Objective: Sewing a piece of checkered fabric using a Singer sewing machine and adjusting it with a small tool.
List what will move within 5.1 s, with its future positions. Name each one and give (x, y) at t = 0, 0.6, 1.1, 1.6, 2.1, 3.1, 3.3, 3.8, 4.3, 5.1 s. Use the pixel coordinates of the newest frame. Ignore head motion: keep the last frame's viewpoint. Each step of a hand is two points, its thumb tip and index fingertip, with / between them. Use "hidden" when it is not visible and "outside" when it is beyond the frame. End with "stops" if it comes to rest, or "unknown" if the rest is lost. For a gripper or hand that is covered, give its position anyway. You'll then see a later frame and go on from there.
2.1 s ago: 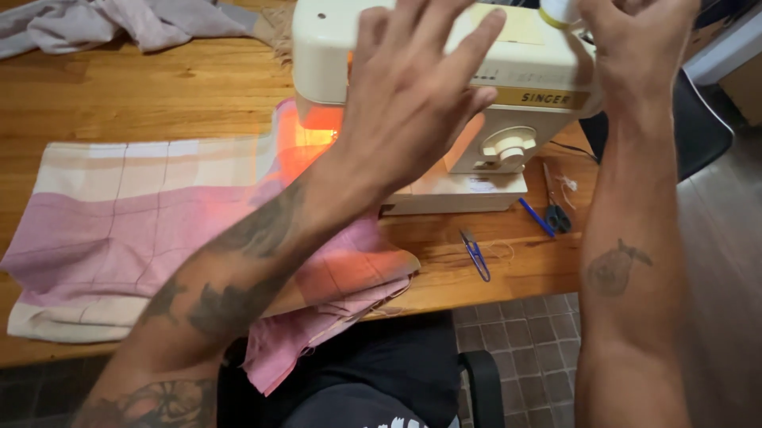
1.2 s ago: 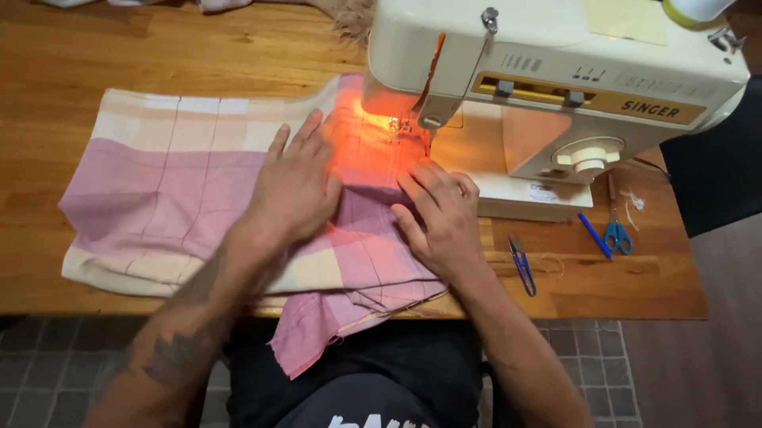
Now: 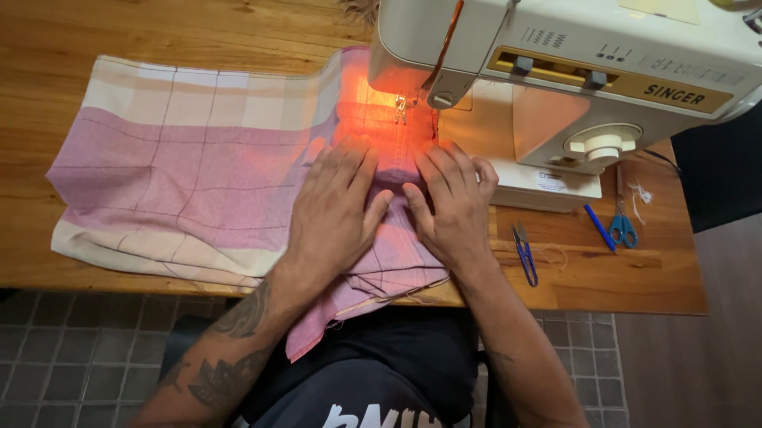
pink and cream checkered fabric: (252, 181) (255, 178) (254, 178) (254, 176) (252, 171) (254, 166) (255, 164) (251, 160) (249, 152) (262, 153)
left hand: (395, 191)/(375, 152) (393, 182)/(374, 144) (396, 172)/(375, 141) (390, 160)/(376, 128) (386, 145)/(378, 109) (384, 126)/(376, 95) (384, 126)/(375, 96) (380, 123)/(381, 81) (374, 115)/(387, 87) (362, 131)/(338, 96)
right hand: (401, 186)/(414, 154) (400, 177)/(416, 147) (398, 178)/(414, 151) (399, 178)/(414, 146) (398, 180)/(409, 147) (398, 179)/(410, 148) (399, 179)/(411, 146) (392, 190)/(404, 162) (390, 191)/(398, 156) (414, 169)/(417, 147)

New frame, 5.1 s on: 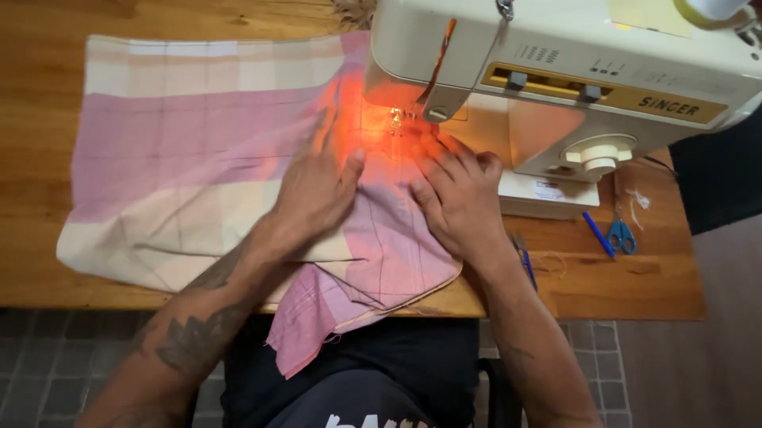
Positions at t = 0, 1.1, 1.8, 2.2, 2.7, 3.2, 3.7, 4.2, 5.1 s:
pink and cream checkered fabric: (257, 170) (247, 159) (243, 154) (259, 165) (251, 152) (246, 149) (244, 143) (310, 162) (274, 151)
left hand: (357, 145)/(333, 109) (357, 133)/(348, 89) (360, 114)/(345, 68) (354, 129)/(366, 94) (369, 154)/(358, 108) (373, 148)/(360, 82) (369, 140)/(366, 73) (311, 143)/(294, 94) (242, 249)/(223, 249)
right hand: (410, 182)/(413, 159) (436, 157)/(410, 125) (441, 148)/(437, 149) (441, 156)/(458, 168) (418, 164)/(422, 147) (422, 159)/(422, 131) (424, 161)/(420, 124) (426, 165)/(417, 139) (424, 171)/(422, 156)

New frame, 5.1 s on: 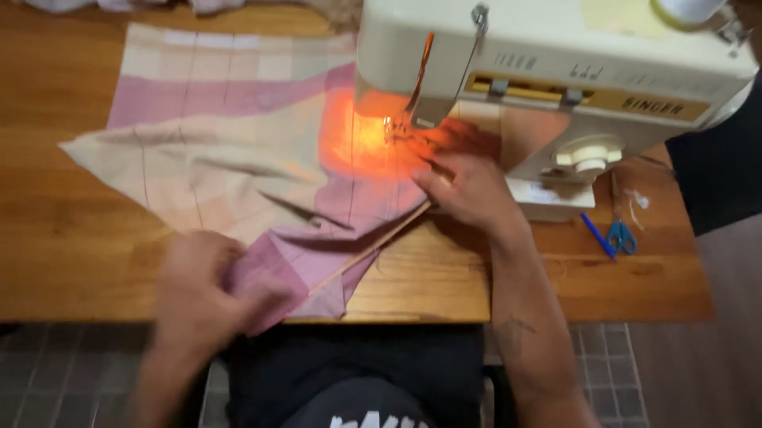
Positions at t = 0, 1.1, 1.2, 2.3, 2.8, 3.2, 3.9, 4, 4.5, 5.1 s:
pink and cream checkered fabric: (268, 160) (254, 178) (259, 187) (264, 156) (260, 175) (265, 181) (241, 185) (252, 174) (252, 181) (250, 180)
left hand: (238, 256)/(220, 257) (245, 309)/(257, 332) (287, 325)/(278, 290) (305, 211)/(309, 189) (344, 253)/(339, 205) (290, 325)/(288, 313) (377, 223)/(356, 189) (386, 213)/(366, 179) (375, 207)/(363, 182) (369, 209)/(363, 183)
right hand: (415, 176)/(415, 161) (322, 347)/(299, 318) (348, 384)/(352, 336) (416, 359)/(408, 366) (410, 222)/(418, 200) (383, 326)/(397, 306) (394, 229)/(400, 200) (385, 219)/(404, 184) (394, 214)/(407, 189) (393, 216)/(406, 189)

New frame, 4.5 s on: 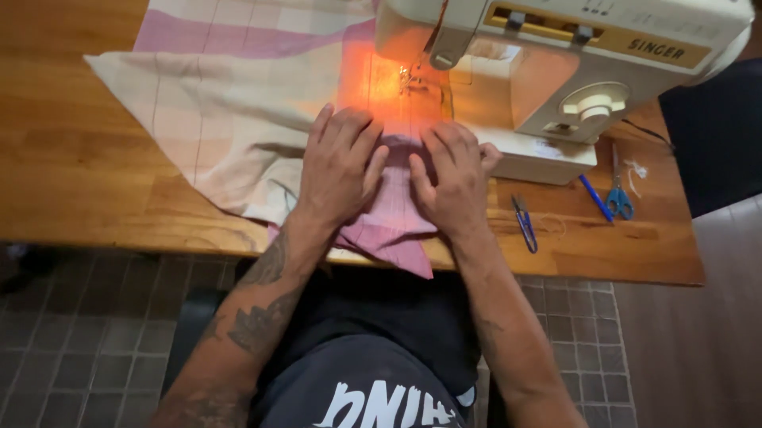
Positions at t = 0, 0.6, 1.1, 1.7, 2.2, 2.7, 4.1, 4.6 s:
pink and cream checkered fabric: (276, 114) (274, 112) (273, 95) (274, 87) (272, 80) stops
left hand: (390, 147)/(380, 124) (385, 149)/(380, 125) (387, 152)/(380, 124) (387, 158)/(379, 122) (382, 148)/(379, 116) (384, 145)/(380, 114) (385, 119)/(379, 86) (387, 112)/(381, 77)
right hand: (408, 156)/(421, 133) (407, 157)/(421, 132) (407, 155)/(420, 128) (402, 154)/(420, 127) (401, 153)/(420, 124) (401, 151)/(419, 123) (410, 131)/(424, 107) (416, 124)/(429, 128)

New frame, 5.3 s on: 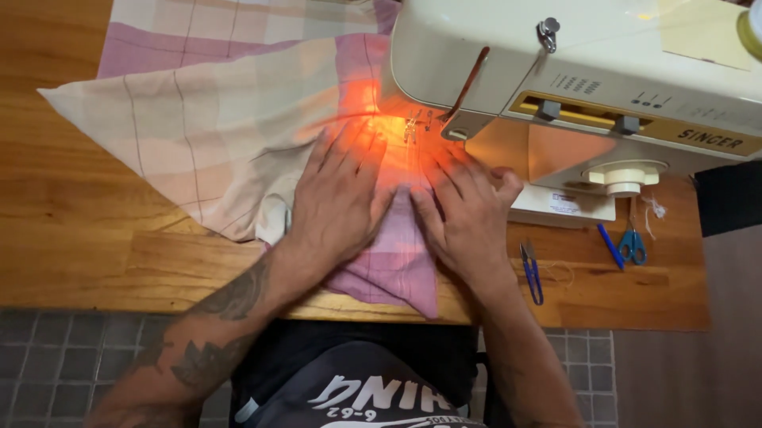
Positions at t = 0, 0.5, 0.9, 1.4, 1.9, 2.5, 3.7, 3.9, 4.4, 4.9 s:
pink and cream checkered fabric: (256, 125) (255, 122) (253, 120) (254, 120) (254, 116) (254, 114) (251, 108) stops
left hand: (401, 185)/(380, 142) (393, 175)/(380, 125) (395, 162)/(380, 115) (390, 160)/(379, 93) (401, 164)/(384, 160) (391, 171)/(381, 127) (387, 150)/(355, 144) (387, 146)/(348, 154) (385, 137)/(383, 88) (401, 150)/(396, 99)

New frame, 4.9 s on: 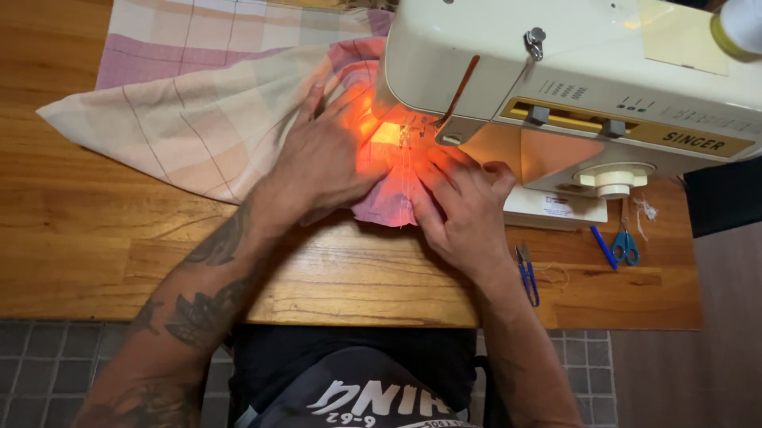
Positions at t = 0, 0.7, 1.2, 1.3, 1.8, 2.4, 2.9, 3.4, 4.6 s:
pink and cream checkered fabric: (250, 109) (250, 105) (251, 101) (250, 100) (249, 98) (249, 97) (248, 94) (245, 91) (254, 99)
left hand: (398, 153)/(392, 103) (392, 174)/(394, 77) (388, 159)/(390, 66) (391, 160)/(394, 67) (394, 164)/(405, 89) (390, 155)/(406, 83) (393, 147)/(405, 72) (380, 138)/(400, 77) (445, 208)/(418, 148)
right hand: (417, 191)/(417, 167) (424, 194)/(446, 186) (435, 180)/(435, 147) (435, 177)/(440, 159) (443, 174)/(437, 145) (443, 166)/(443, 132) (448, 155)/(482, 174) (450, 144)/(447, 134) (481, 145)/(456, 159)

